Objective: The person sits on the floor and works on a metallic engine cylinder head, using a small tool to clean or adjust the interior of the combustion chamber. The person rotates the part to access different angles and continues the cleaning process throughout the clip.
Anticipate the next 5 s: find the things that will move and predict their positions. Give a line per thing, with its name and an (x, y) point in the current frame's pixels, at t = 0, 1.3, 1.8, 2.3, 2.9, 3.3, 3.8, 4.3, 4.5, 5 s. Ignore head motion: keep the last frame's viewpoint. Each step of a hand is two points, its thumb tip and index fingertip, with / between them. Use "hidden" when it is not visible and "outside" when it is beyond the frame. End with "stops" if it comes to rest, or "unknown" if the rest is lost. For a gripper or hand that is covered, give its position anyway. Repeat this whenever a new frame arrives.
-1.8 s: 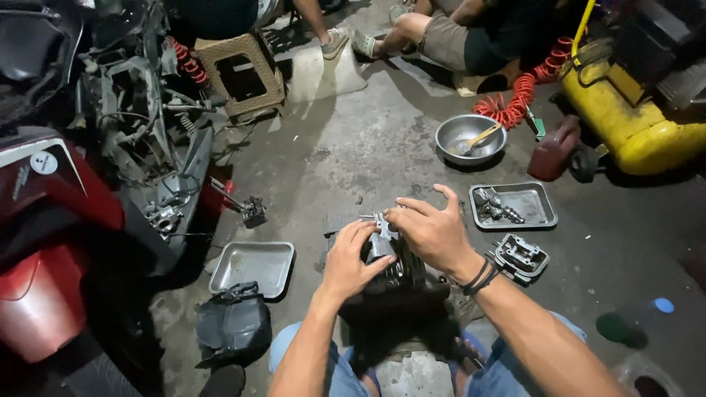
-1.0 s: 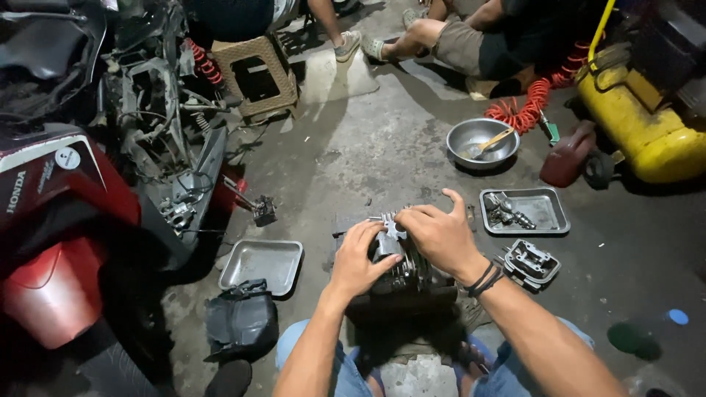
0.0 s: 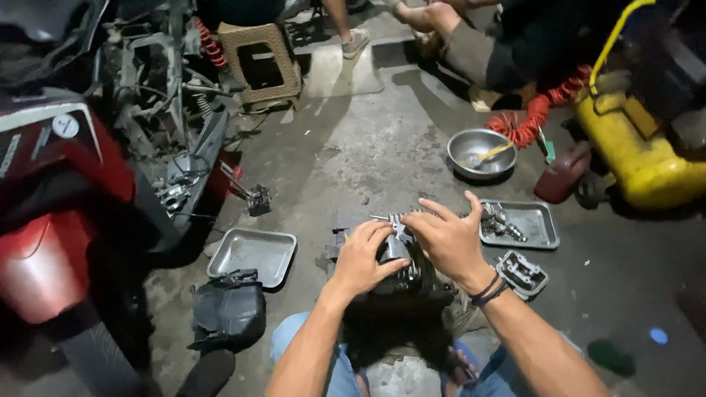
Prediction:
right hand: (413, 222)/(405, 221) (413, 226)/(401, 222) (421, 223)/(406, 218) (418, 226)/(408, 225) (420, 223)/(409, 223) (418, 225)/(409, 227) (426, 218)/(415, 218) stops

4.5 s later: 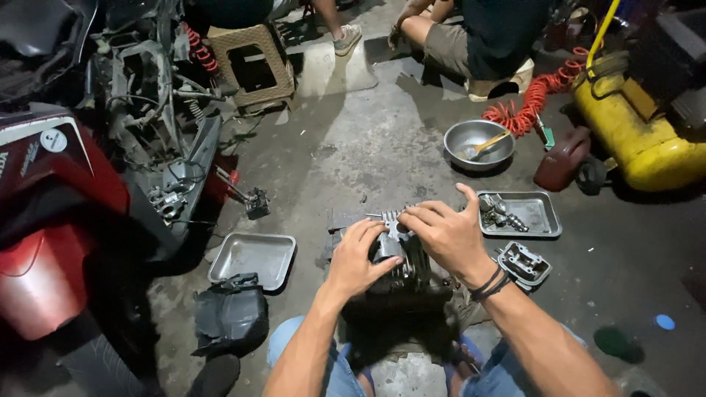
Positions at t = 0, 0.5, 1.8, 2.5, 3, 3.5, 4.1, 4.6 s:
right hand: (417, 213)/(404, 218) (419, 218)/(408, 219) (403, 232)/(398, 221) (405, 231)/(402, 228) (408, 225)/(404, 221) (408, 223)/(412, 221) (409, 223)/(411, 220) (410, 217)/(410, 214)

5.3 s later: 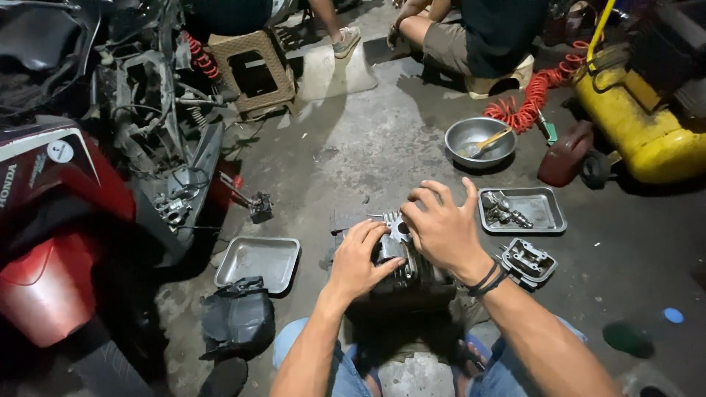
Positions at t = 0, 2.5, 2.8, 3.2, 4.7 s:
finned metal cylinder head: (396, 248) (379, 233) (392, 247) (393, 245) (391, 242)
left hand: (404, 262)/(390, 231) (495, 278)/(493, 267) (397, 252)/(375, 212) (400, 261)/(384, 220) (394, 237)/(385, 211)

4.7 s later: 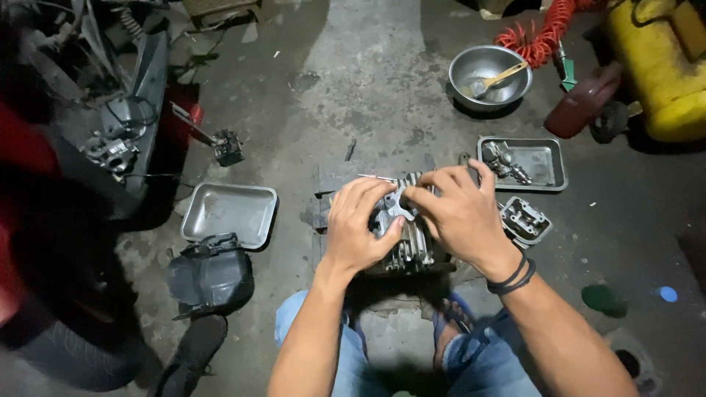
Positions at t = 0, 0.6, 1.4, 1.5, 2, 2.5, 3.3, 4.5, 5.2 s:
small metal scraper tool: hidden hidden hidden hidden (452, 165) (434, 180) (414, 204) (408, 204) hidden
left hand: (406, 219)/(397, 185) (393, 207)/(391, 178) (388, 204)/(391, 178) (388, 204)/(391, 178) (388, 208)/(389, 179) (407, 259)/(393, 181) (409, 260)/(396, 200) (409, 256)/(397, 200) (408, 254)/(396, 197)
right hand: (414, 202)/(407, 190) (412, 198)/(407, 192) (416, 190)/(410, 189) (412, 195)/(408, 193) (474, 158)/(468, 154) (449, 181)/(452, 171) (421, 206)/(417, 196) (412, 199)/(415, 196) (411, 198)/(411, 199)

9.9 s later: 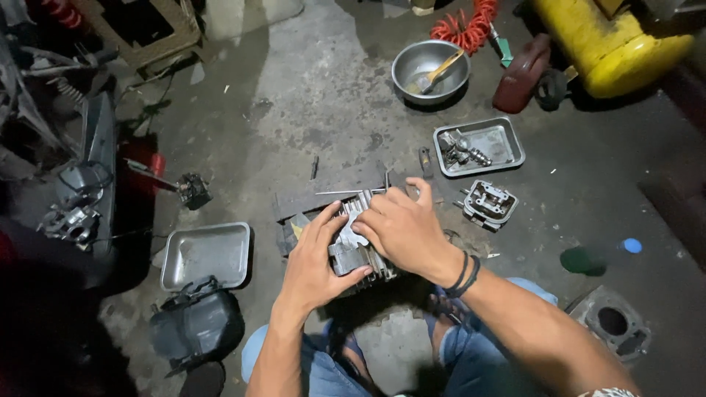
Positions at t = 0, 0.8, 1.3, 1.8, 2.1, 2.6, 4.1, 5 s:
right hand: (357, 220)/(364, 221) (355, 214)/(361, 213) (358, 215)/(360, 214) (360, 206)/(365, 206) (354, 210)/(362, 208) (357, 216)/(363, 212) (355, 213)/(362, 209) (366, 227)/(377, 221)

